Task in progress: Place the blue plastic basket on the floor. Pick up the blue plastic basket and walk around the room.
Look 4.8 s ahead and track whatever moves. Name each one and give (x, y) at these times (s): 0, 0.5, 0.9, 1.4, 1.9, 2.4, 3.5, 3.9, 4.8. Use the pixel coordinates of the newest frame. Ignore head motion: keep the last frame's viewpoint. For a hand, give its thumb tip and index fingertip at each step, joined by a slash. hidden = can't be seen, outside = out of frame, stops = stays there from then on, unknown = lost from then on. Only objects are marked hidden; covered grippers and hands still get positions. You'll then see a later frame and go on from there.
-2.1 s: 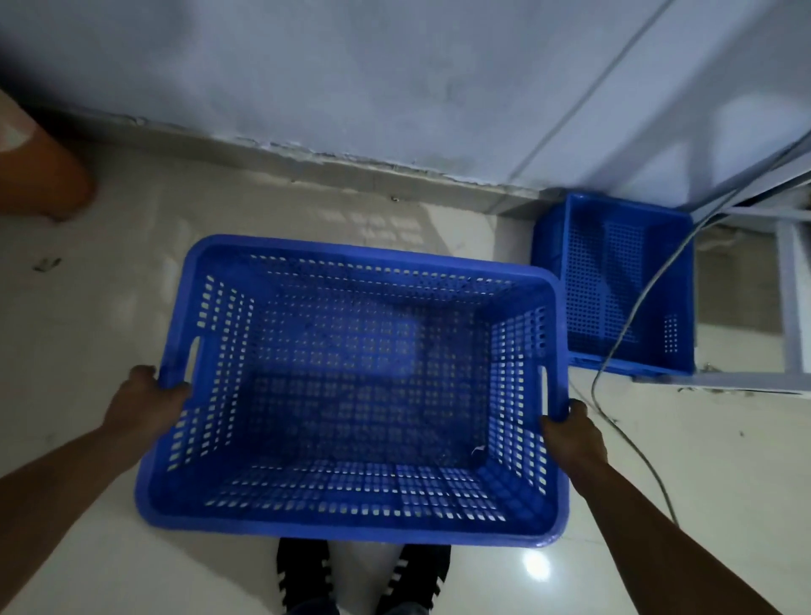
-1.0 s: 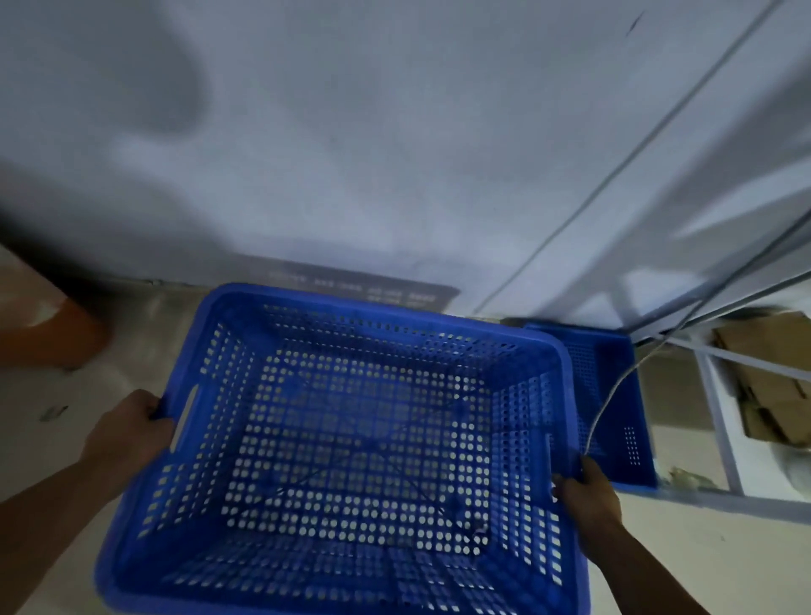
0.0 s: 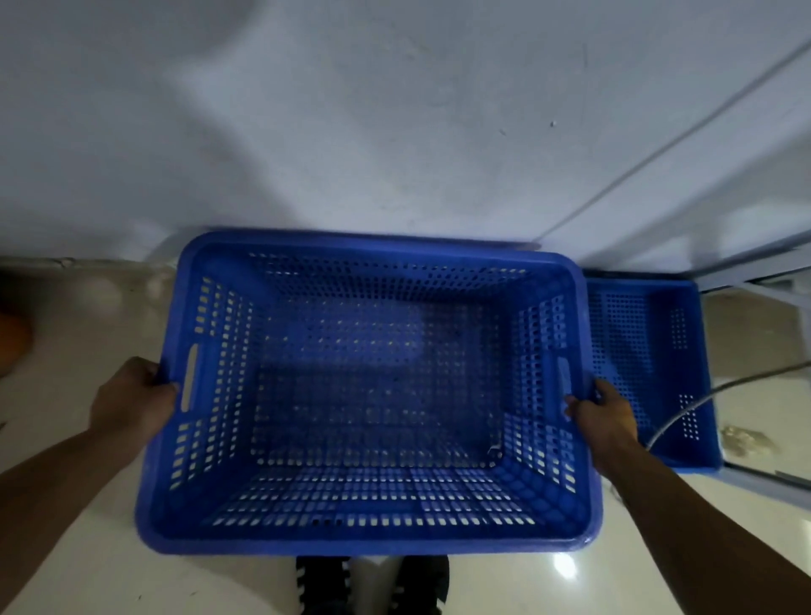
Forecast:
blue plastic basket: (375, 393) (373, 389) (376, 436) (376, 436) (376, 436) (376, 436) hidden hidden hidden
left hand: (174, 391)/(163, 389) (186, 377)/(163, 372) (205, 287)/(187, 285) unknown
right hand: (565, 400)/(574, 385) (557, 393)/(579, 380) (576, 324)/(580, 296) unknown

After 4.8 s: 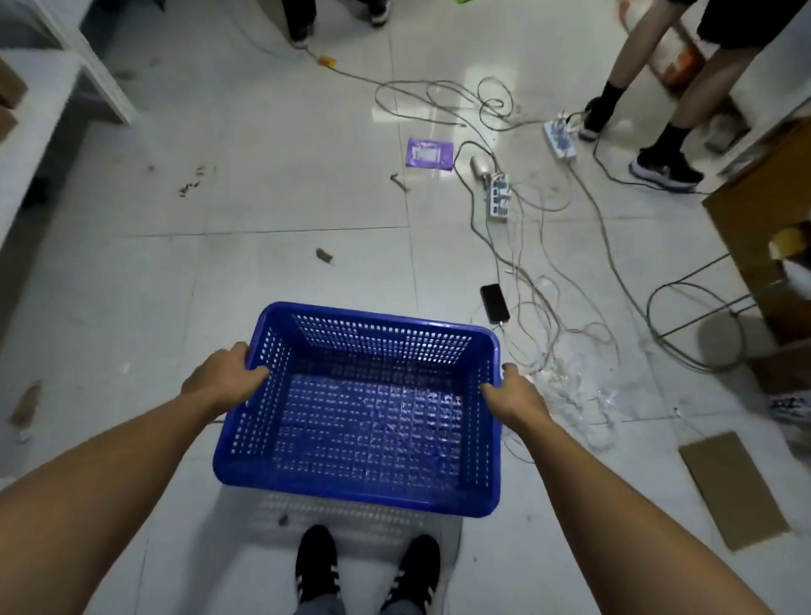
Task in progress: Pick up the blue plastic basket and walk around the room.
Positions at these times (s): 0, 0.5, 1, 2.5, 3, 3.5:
left hand: (268, 366)/(250, 359) (261, 414)/(237, 412) (255, 389)/(241, 387) unknown
right hand: (484, 387)/(497, 373) (481, 434)/(493, 427) (485, 417)/(488, 405) outside unknown

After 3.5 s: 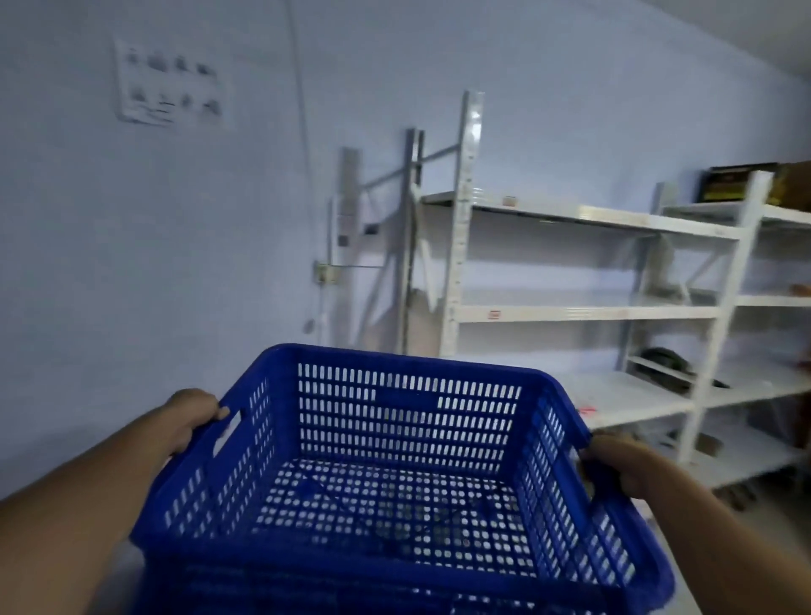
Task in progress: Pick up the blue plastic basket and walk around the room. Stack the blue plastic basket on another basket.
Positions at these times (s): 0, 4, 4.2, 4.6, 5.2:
blue plastic basket: (403, 488) (219, 528) stops
left hand: (216, 423)/(215, 432) (175, 521)/(172, 516) (183, 543)/(179, 549) (211, 564)/(204, 576) (211, 560)/(205, 579)
right hand: (594, 469)/(583, 462) (286, 507)/(293, 501) (246, 530)/(251, 533) (224, 560)/(230, 575) (224, 557)/(230, 573)

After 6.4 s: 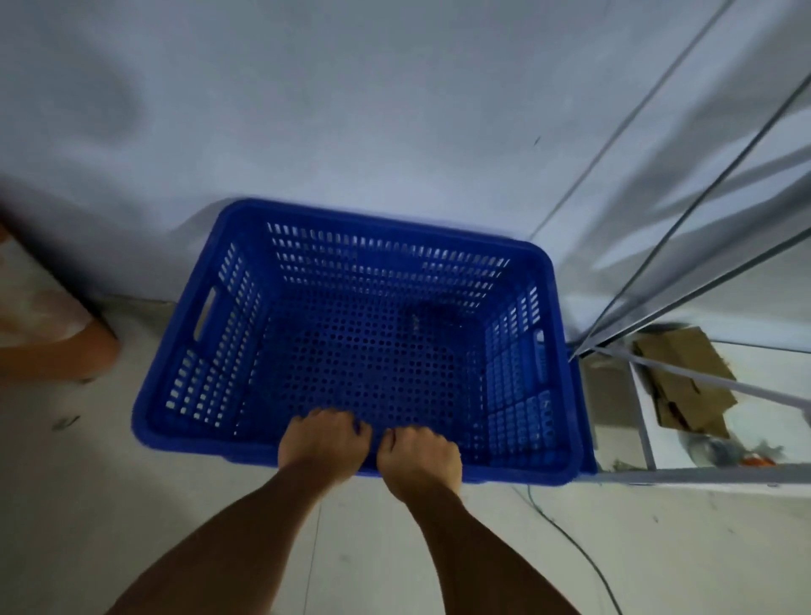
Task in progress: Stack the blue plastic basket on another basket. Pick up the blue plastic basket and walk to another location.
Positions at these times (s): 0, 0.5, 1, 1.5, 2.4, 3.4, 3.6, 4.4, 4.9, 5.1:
blue plastic basket: (367, 342) (369, 344) (369, 348) (339, 362) stops
left hand: (358, 420)/(345, 442) (364, 416)/(350, 436) (370, 415)/(352, 426) (357, 399)/(328, 373) unknown
right hand: (390, 428)/(395, 456) (388, 429)/(394, 453) (384, 438)/(396, 455) (372, 395)/(397, 418) unknown

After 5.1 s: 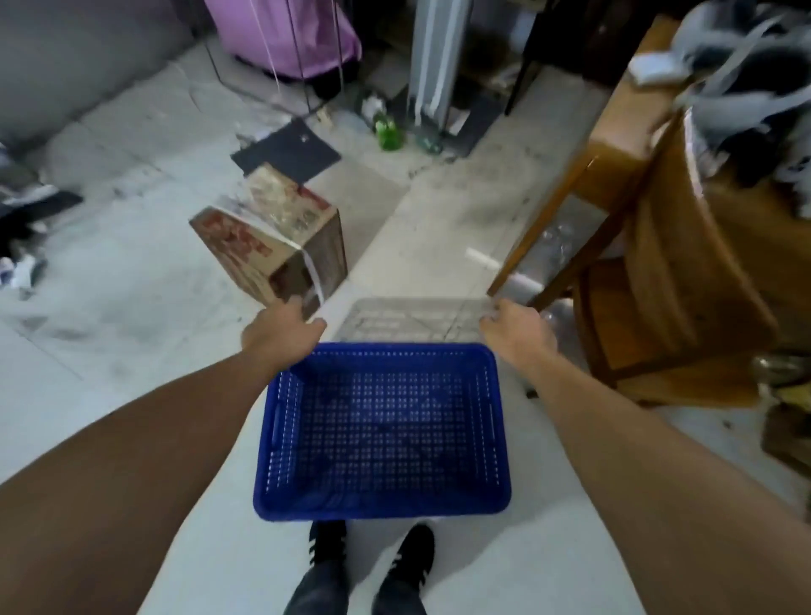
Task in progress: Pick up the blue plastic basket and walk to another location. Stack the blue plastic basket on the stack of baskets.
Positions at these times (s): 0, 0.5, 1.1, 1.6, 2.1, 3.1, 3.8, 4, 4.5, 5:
blue plastic basket: (383, 431) (382, 421) (380, 425) (359, 380) (288, 140) hidden hidden hidden hidden hidden
left hand: (325, 317)/(304, 313) (287, 402)/(259, 402) (267, 425)/(258, 421) (206, 366)/(192, 359) outside unknown
right hand: (487, 317)/(492, 316) (472, 406)/(492, 403) (496, 426)/(504, 415) (519, 364)/(529, 356) (810, 92)/(807, 97) unknown

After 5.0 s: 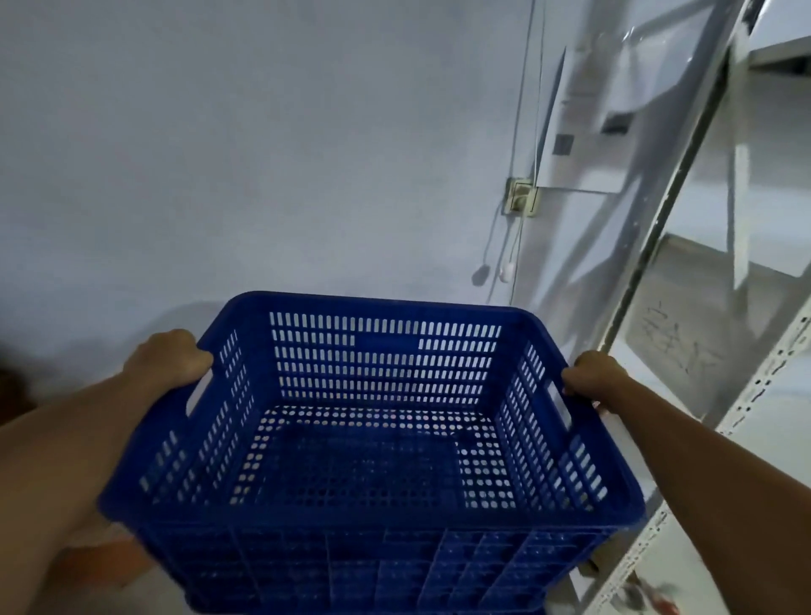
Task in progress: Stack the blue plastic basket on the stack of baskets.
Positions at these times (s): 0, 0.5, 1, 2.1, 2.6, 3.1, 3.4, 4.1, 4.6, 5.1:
blue plastic basket: (374, 444) (361, 419) (354, 435) (357, 427) (358, 425) (356, 427) (352, 424) (348, 432) (353, 420) (350, 430)
left hand: (203, 360)/(192, 365) (244, 384)/(237, 388) (236, 413)/(223, 420) (333, 449)/(321, 464) (348, 453)/(340, 472) (353, 450)/(337, 481) (356, 443)/(340, 473) (352, 449)/(336, 482) (353, 438)/(341, 467) (357, 458)/(336, 478)
right hand: (566, 389)/(573, 390) (499, 405)/(505, 412) (473, 407)/(479, 409) (386, 455)/(401, 479) (380, 459)/(390, 488) (382, 457)/(389, 487) (389, 452)/(392, 477) (374, 459)/(379, 478) (374, 444)/(378, 464) (367, 461)/(378, 482)

